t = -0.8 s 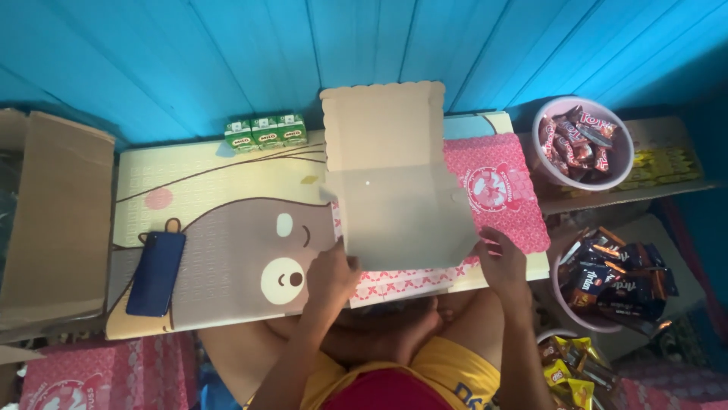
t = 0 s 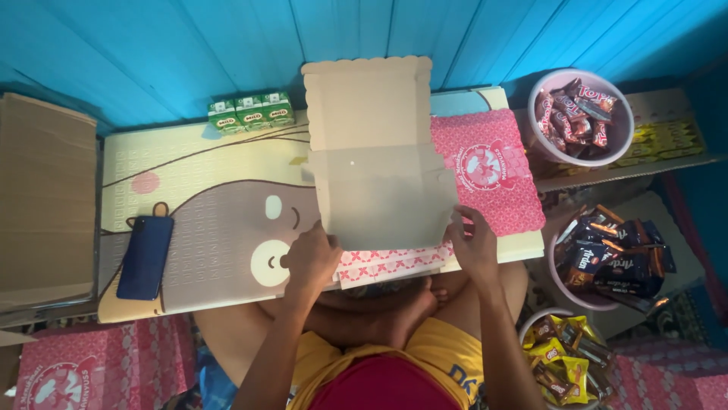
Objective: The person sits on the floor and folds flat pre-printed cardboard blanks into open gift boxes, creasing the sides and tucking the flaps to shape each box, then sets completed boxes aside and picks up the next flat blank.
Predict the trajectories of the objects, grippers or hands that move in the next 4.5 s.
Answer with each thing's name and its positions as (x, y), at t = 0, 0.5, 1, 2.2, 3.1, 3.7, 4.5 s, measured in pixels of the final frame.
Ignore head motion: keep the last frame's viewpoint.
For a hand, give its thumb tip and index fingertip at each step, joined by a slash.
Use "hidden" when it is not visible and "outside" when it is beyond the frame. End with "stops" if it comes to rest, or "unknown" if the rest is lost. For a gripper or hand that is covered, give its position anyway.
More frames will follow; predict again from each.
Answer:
left hand: (330, 240)/(328, 241) (442, 235)/(429, 223) (426, 222)/(418, 217) (426, 222)/(415, 217) (423, 227)/(416, 218) (424, 235)/(410, 218) (422, 236)/(411, 220)
right hand: (452, 227)/(458, 208) (444, 228)/(464, 206) (447, 227)/(449, 220) (434, 234)/(434, 219) (434, 234)/(435, 220) (429, 236)/(431, 222) (434, 238)/(435, 231)

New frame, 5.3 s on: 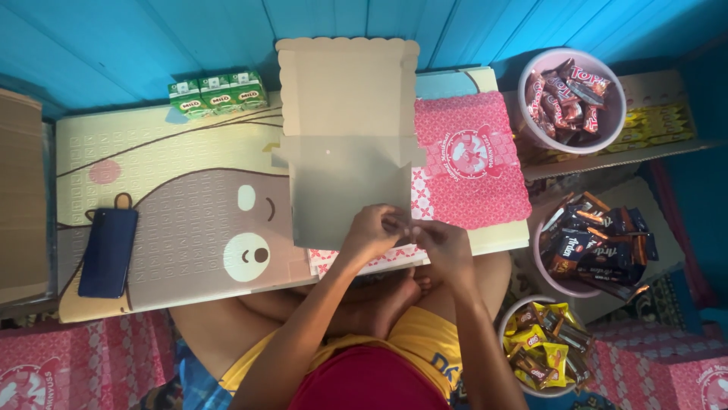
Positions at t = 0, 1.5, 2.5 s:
left hand: (405, 233)/(401, 214) (302, 241)/(292, 197) (331, 243)/(297, 203)
right hand: (417, 233)/(415, 225) (403, 237)/(411, 185) (381, 244)/(406, 199)

